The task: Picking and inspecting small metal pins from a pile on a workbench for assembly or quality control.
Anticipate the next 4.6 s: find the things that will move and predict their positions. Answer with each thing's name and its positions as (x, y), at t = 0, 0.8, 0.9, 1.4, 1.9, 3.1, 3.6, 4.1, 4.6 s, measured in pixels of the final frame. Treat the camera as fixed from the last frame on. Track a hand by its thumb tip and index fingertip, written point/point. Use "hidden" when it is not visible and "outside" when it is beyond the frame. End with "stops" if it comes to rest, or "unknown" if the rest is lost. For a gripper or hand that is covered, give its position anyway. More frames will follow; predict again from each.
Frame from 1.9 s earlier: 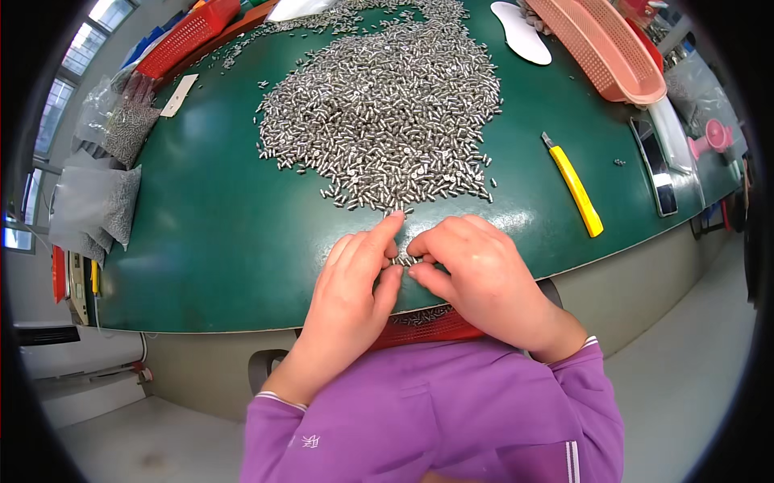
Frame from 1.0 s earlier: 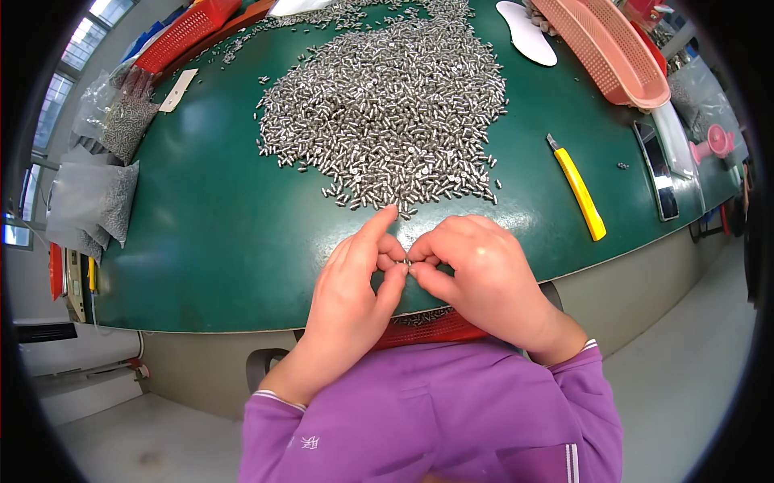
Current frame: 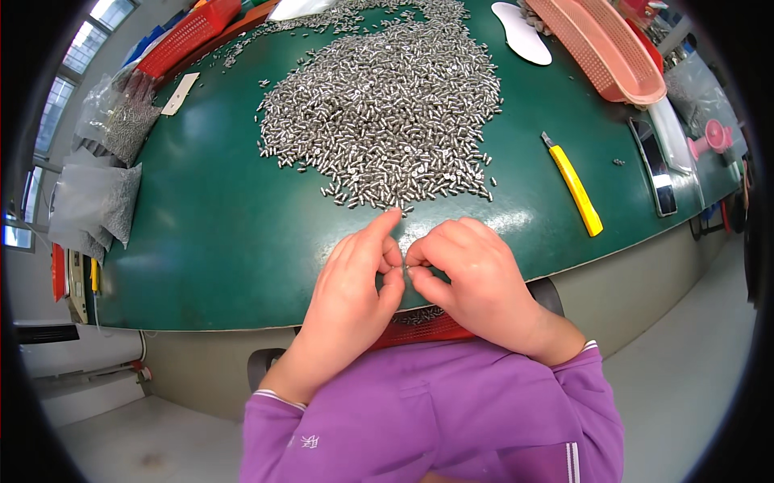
right hand: (418, 271)/(422, 264) (429, 264)/(431, 256) (428, 263)/(430, 255) (420, 273)/(426, 259) (421, 277)/(425, 256) (425, 260)/(434, 251) (419, 265)/(426, 255) (419, 264)/(427, 258) (422, 272)/(425, 262)

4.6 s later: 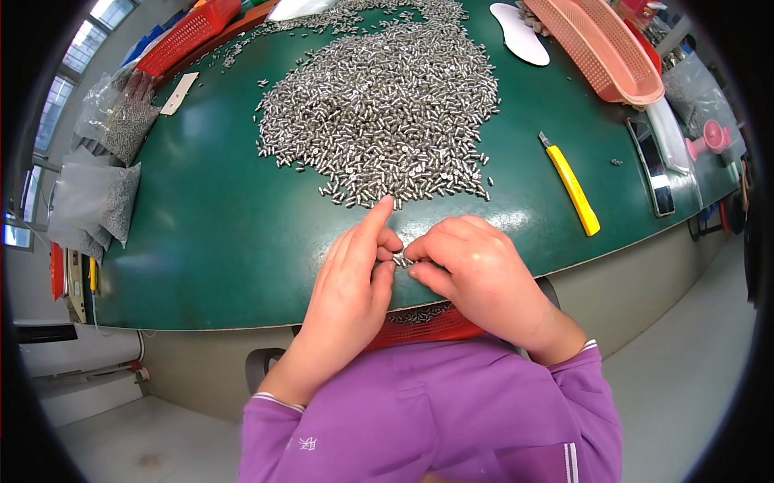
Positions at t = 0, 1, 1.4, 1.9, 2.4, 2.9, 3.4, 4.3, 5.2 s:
small bunch of metal pins: (402, 260) (402, 267) (404, 269) (403, 273) (405, 274) (404, 273) (404, 278) (407, 281) hidden
left hand: (384, 266)/(388, 198) (390, 278)/(397, 208) (393, 280)/(396, 211) (394, 282)/(402, 216) (393, 285)/(403, 218) (388, 285)/(389, 217) (395, 286)/(394, 223) (389, 292)/(390, 226) (391, 245)/(384, 173)
right hand: (421, 271)/(424, 261) (421, 275)/(422, 265) (423, 276)/(424, 267) (427, 278)/(432, 269) (420, 285)/(426, 270) (422, 277)/(424, 264) (419, 281)/(423, 271) (416, 293)/(412, 270) (417, 233)/(411, 212)

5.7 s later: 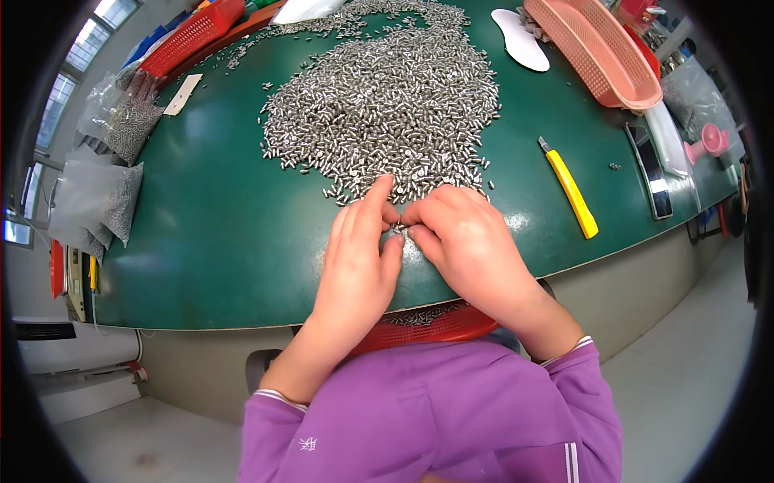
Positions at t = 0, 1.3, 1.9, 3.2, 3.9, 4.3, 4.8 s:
small bunch of metal pins: (400, 227) (393, 254) (392, 259) (394, 260) (395, 263) (396, 267) hidden
left hand: (391, 239)/(387, 175) (381, 262)/(380, 201) (380, 260)/(382, 200) (387, 272)/(385, 202) (386, 271)/(382, 206) (387, 277)/(383, 212) (354, 264)/(350, 203)
right hand: (419, 231)/(414, 219) (416, 253)/(412, 248) (409, 267)/(408, 256) (412, 271)/(415, 256) (410, 266)/(411, 256) (412, 274)/(416, 261) (394, 287)/(393, 270)

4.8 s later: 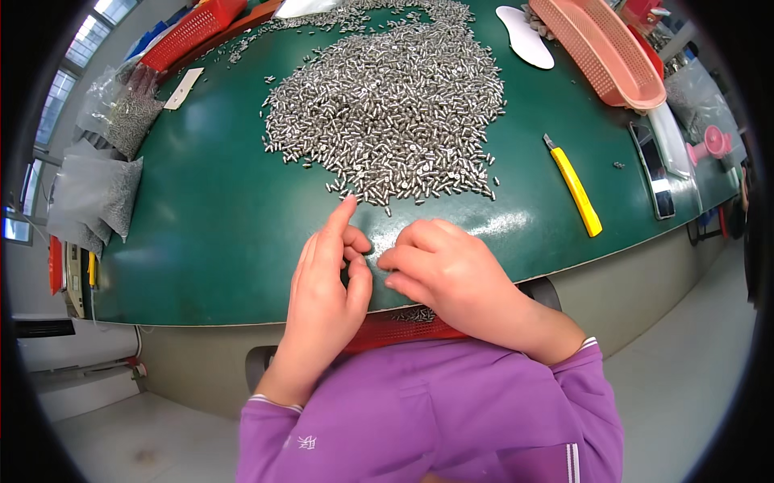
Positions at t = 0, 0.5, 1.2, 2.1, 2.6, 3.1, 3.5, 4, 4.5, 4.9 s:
left hand: (356, 260)/(352, 199) (377, 235)/(377, 168) (388, 249)/(398, 189) (394, 251)/(393, 187) (396, 252)/(398, 192) (395, 257)/(401, 197) (395, 260)/(404, 200) (395, 260)/(405, 199) (376, 264)/(385, 198) (335, 244)/(334, 180)
right hand: (396, 285)/(396, 266) (435, 248)/(431, 225) (428, 244)/(422, 233) (428, 248)/(425, 237) (422, 255)/(427, 245) (422, 257)/(424, 244) (421, 257)/(423, 244) (422, 257)/(423, 247) (423, 260)/(419, 236) (413, 288)/(402, 272)

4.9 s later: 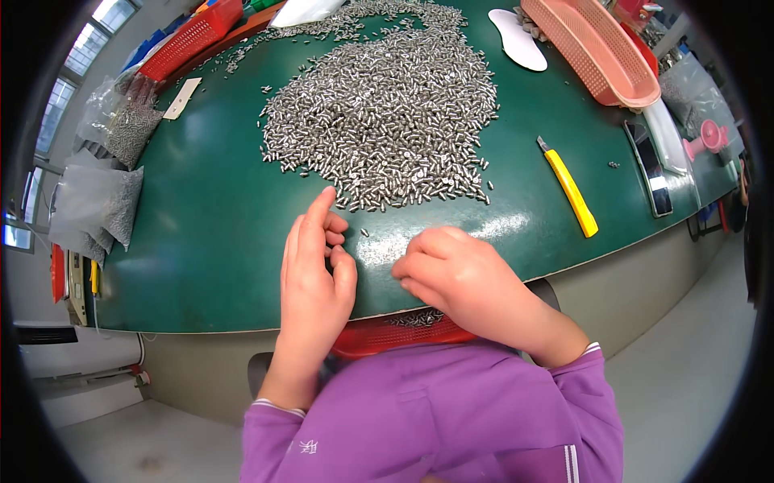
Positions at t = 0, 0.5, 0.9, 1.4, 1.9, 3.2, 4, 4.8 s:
small bunch of metal pins: hidden (392, 207) (396, 244) (402, 245) (403, 248) (401, 255) stops
left hand: (335, 250)/(332, 187) (372, 229)/(378, 180) (386, 249)/(396, 200) (388, 254)/(402, 206) (389, 253)/(402, 200) (385, 269)/(386, 208) (385, 264)/(385, 205) (391, 265)/(393, 206)
right hand: (412, 292)/(400, 276) (420, 224)/(413, 208) (417, 246)/(419, 238) (421, 248)/(429, 243) (420, 246)/(428, 241) (419, 267)/(418, 249) (414, 266)/(414, 253) (415, 266)/(419, 255)

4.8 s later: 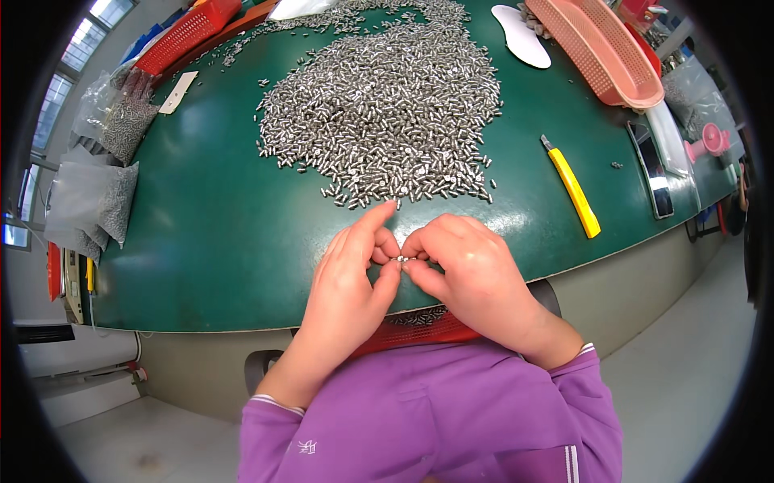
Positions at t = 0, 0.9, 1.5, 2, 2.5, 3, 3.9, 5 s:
small bunch of metal pins: hidden hidden (400, 198) (399, 241) (400, 245) (399, 250) (399, 252) (399, 256)
left hand: (389, 264)/(392, 204) (358, 264)/(352, 191) (387, 228)/(386, 163) (391, 252)/(390, 189) (389, 253)/(396, 200) (388, 254)/(398, 207) (381, 255)/(392, 203) (380, 267)/(387, 205)
right hand: (415, 266)/(419, 255) (403, 279)/(405, 269) (422, 223)/(415, 199) (419, 247)/(414, 230) (418, 253)/(418, 241) (424, 261)/(423, 253) (419, 257)/(408, 242) (410, 267)/(408, 248)

